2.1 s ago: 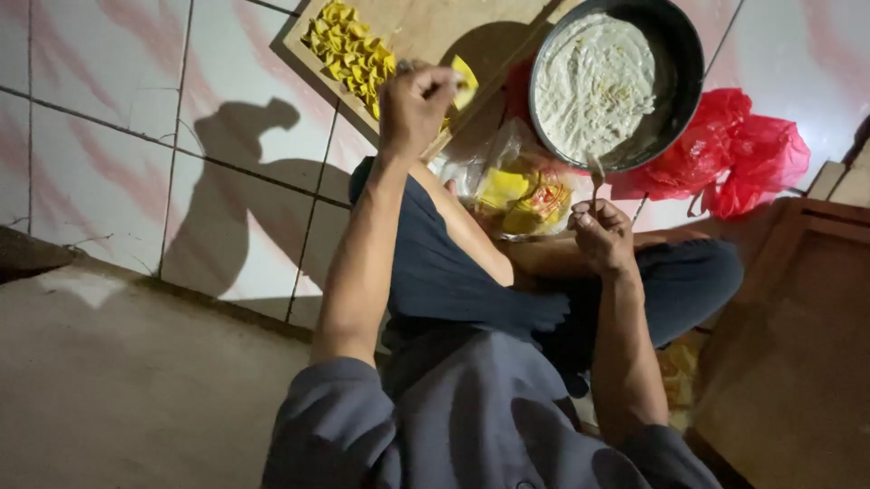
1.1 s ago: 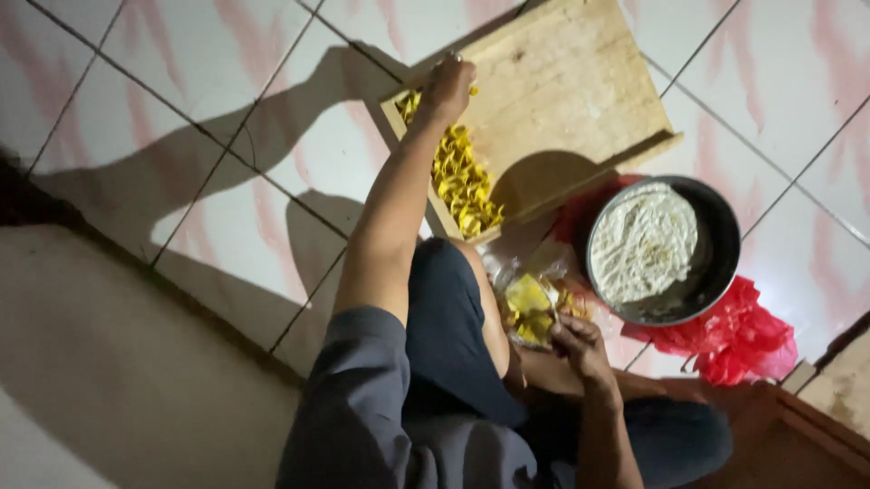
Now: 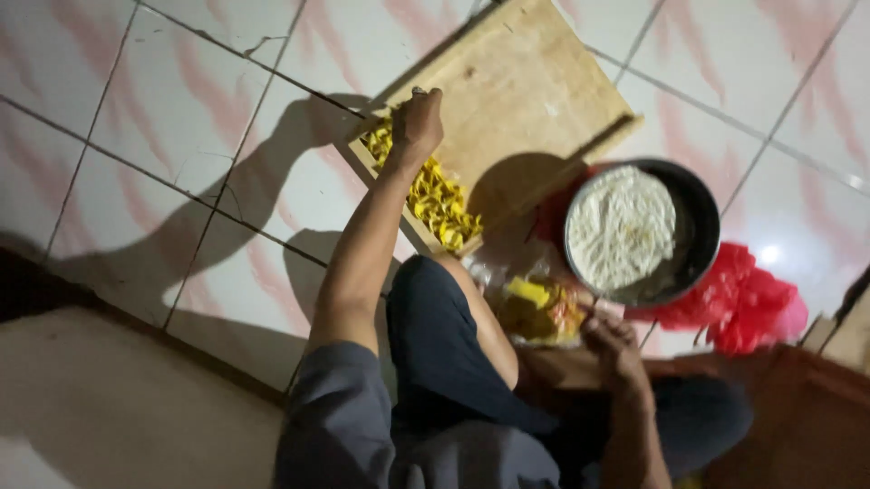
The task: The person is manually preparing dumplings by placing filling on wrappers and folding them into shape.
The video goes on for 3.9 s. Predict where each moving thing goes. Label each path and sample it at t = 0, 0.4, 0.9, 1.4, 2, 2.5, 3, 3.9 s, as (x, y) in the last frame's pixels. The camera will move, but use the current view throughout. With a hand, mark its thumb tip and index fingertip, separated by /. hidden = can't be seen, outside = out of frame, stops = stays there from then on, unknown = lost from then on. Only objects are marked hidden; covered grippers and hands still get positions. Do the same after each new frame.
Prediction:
metal fork: (587, 308) (660, 307) (664, 310) (655, 310) (628, 315) (616, 264) (606, 272) (624, 286)
yellow dumpling wrapper: hidden hidden hidden (539, 298) (562, 317) (538, 282) (536, 277) (600, 256)
left hand: (427, 112)/(436, 107) (544, 291)/(551, 291) (535, 293)/(533, 290) (542, 299)/(541, 296) (554, 292)/(556, 298) (532, 264)/(532, 259) (528, 263)/(526, 259) (574, 234)/(597, 244)
right hand: (590, 323)/(585, 305) (652, 324)/(640, 311) (658, 324)/(646, 310) (651, 328)/(639, 317) (619, 333)/(622, 310) (622, 288)/(611, 278) (612, 288)/(604, 279) (622, 320)/(633, 304)

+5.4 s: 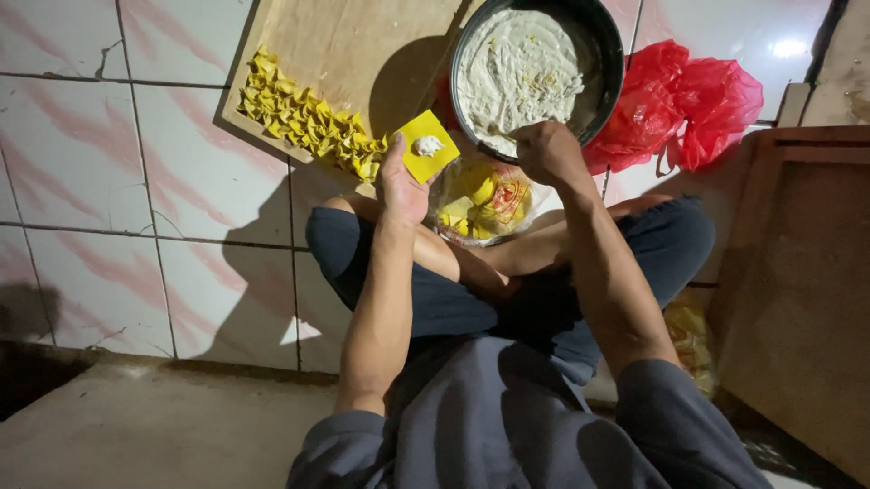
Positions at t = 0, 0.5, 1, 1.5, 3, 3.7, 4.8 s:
metal fork: (514, 137) (515, 150) (516, 164) (528, 155) (512, 172) (575, 173) (627, 204)
yellow dumpling wrapper: (426, 147) (456, 141) (423, 126) (428, 140) (491, 152) (498, 184) (525, 217)
left hand: (392, 129)/(414, 134) (428, 126)/(445, 125) (386, 112)/(403, 107) (393, 126)/(413, 123) (451, 140)/(464, 136) (485, 165)/(492, 167) (522, 229)/(520, 217)
right hand: (519, 144)/(507, 141) (551, 181)/(532, 158) (530, 177)/(519, 162) (546, 160)/(532, 158) (531, 206)/(530, 188) (517, 199)/(525, 179) (537, 223)/(553, 205)

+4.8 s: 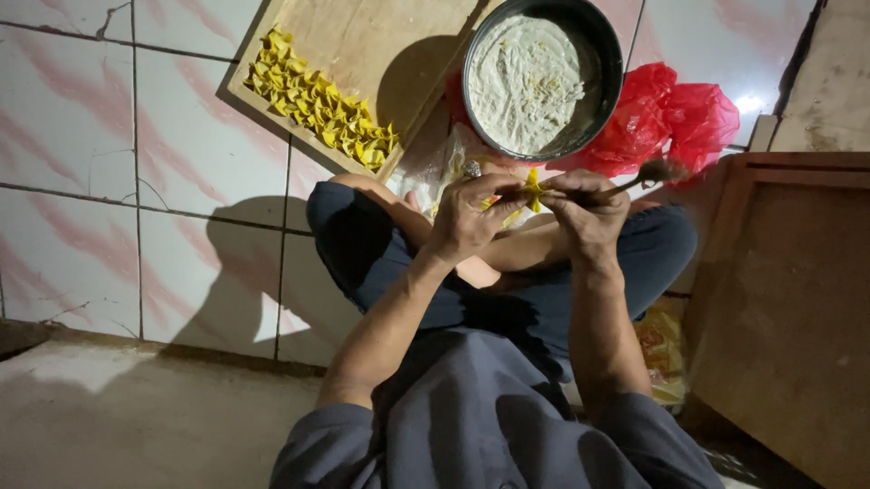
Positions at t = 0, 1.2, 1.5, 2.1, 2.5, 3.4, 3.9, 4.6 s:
metal fork: (625, 185) (598, 166) (595, 151) (561, 151) (558, 153) (556, 165) (556, 163) (551, 167)
yellow dumpling wrapper: (531, 190) (520, 196) (520, 196) (510, 178) (485, 169) (388, 106) (385, 115) (350, 72)
left hand: (531, 196)/(530, 184) (516, 196)/(520, 194) (513, 196)/(517, 169) (500, 188)/(506, 179) (477, 178)/(485, 175) (372, 107)/(386, 97) (372, 112)/(378, 114) (372, 117)/(376, 117)
right hand: (539, 201)/(556, 184) (528, 199)/(551, 166) (527, 194)/(557, 162) (528, 190)/(526, 180) stops

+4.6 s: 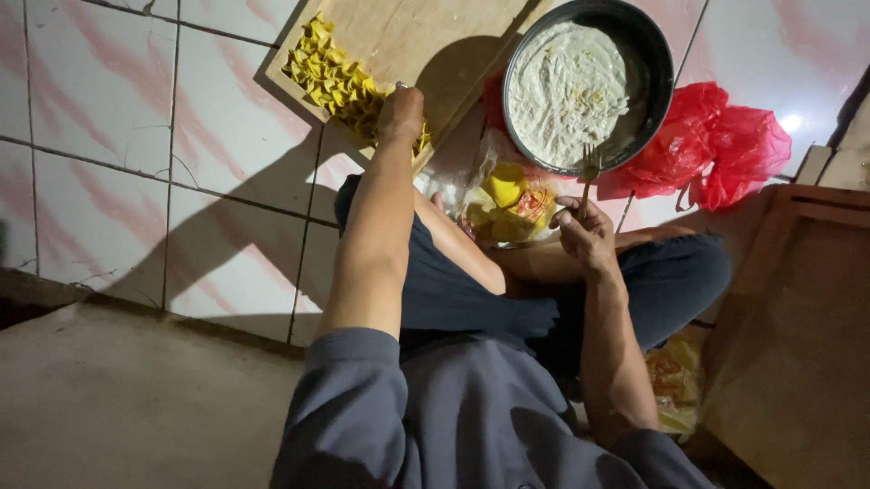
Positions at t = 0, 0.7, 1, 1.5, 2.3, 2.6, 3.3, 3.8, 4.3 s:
metal fork: (587, 187) (518, 175) (504, 172) (519, 168) (523, 168) (519, 160) (593, 148) (616, 170) (613, 163)
yellow dumpling wrapper: (390, 69) (360, 24) hidden hidden hidden hidden (333, 13) stops
left hand: (408, 116)/(412, 116) (344, 20)/(346, 18) (343, 37)/(349, 42) (328, 24)/(342, 31) (329, 20)/(326, 11) (326, 15)/(331, 7) (509, 178)/(511, 171) (519, 186)/(512, 185) (518, 182)/(518, 185)
right hand: (562, 214)/(559, 199) (515, 194)/(504, 189) (501, 191)/(494, 182) (510, 194)/(505, 182) (512, 194)/(510, 182) (511, 184)/(507, 184) (602, 168)/(588, 151) (625, 188)/(608, 172) (619, 188)/(603, 173)

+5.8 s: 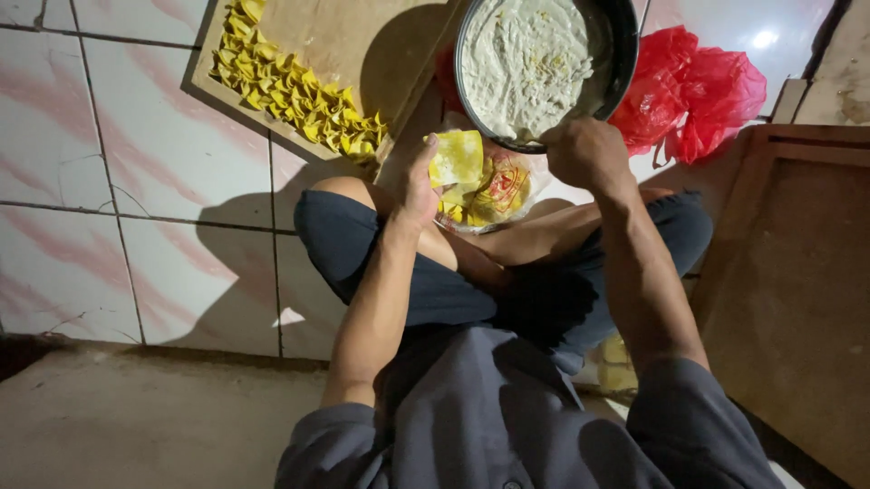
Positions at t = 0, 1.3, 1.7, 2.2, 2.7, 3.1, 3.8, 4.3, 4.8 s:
metal fork: (541, 141) (549, 144) (567, 129) (579, 130) (622, 147) (625, 142) (608, 139) (603, 128) (578, 142)
flour-dusted yellow dumpling wrapper: (457, 159) (493, 116) (503, 133) (520, 167) (550, 171) (548, 181) (538, 189) (539, 185) (525, 174)
left hand: (436, 134)/(450, 141) (461, 92)/(474, 90) (473, 116)/(485, 117) (500, 142)/(519, 149) (537, 186)/(535, 178) (540, 193)/(543, 182) (530, 191)/(538, 188) (524, 193)/(525, 161) (509, 187)/(519, 180)
right hand: (558, 152)/(551, 153) (560, 185)/(558, 159) (562, 162)/(566, 148) (543, 165)/(566, 175) (563, 170)/(571, 163) (558, 177)/(572, 158) (544, 186)/(571, 154) (547, 182)/(575, 141) (551, 177)/(558, 165)

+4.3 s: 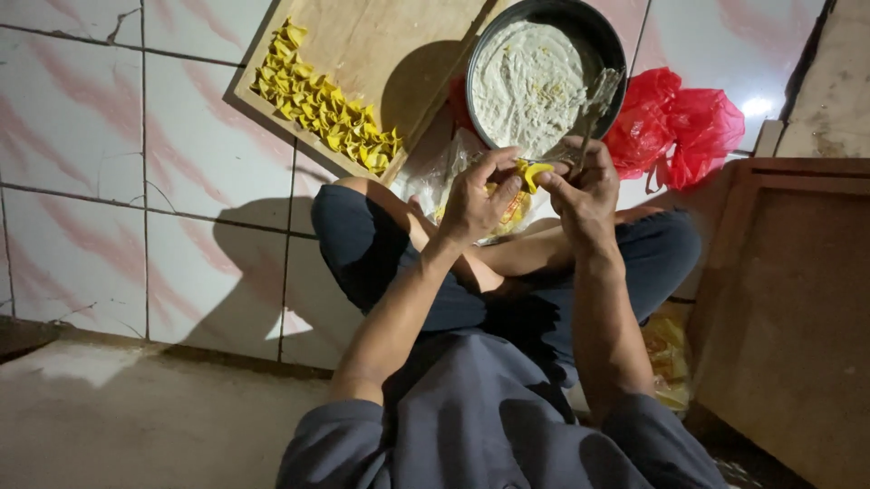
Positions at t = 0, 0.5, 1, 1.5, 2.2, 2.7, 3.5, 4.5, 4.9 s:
metal fork: (591, 125) (571, 140) (564, 148) (561, 139) (556, 142) (523, 144) (469, 78) (602, 132) (591, 129)
flour-dusted yellow dumpling wrapper: (534, 174) (522, 165) (516, 163) (437, 123) (309, 38) (287, 24) (288, 26) (305, 52) (305, 52)
left hand: (521, 177)/(523, 149) (507, 172)/(516, 165) (503, 175)/(508, 169) (431, 124)/(434, 118) (299, 40)/(306, 38) (302, 52)/(308, 48) (304, 59)/(304, 51) (474, 186)/(480, 184) (473, 190)/(471, 183)
right hand: (542, 172)/(568, 138) (546, 171)/(553, 162) (540, 176)/(543, 167) (547, 155)/(547, 162) (555, 154)/(545, 170) (530, 144)/(523, 146) (473, 101)/(475, 89) (605, 155)/(598, 143) (595, 151)/(587, 144)

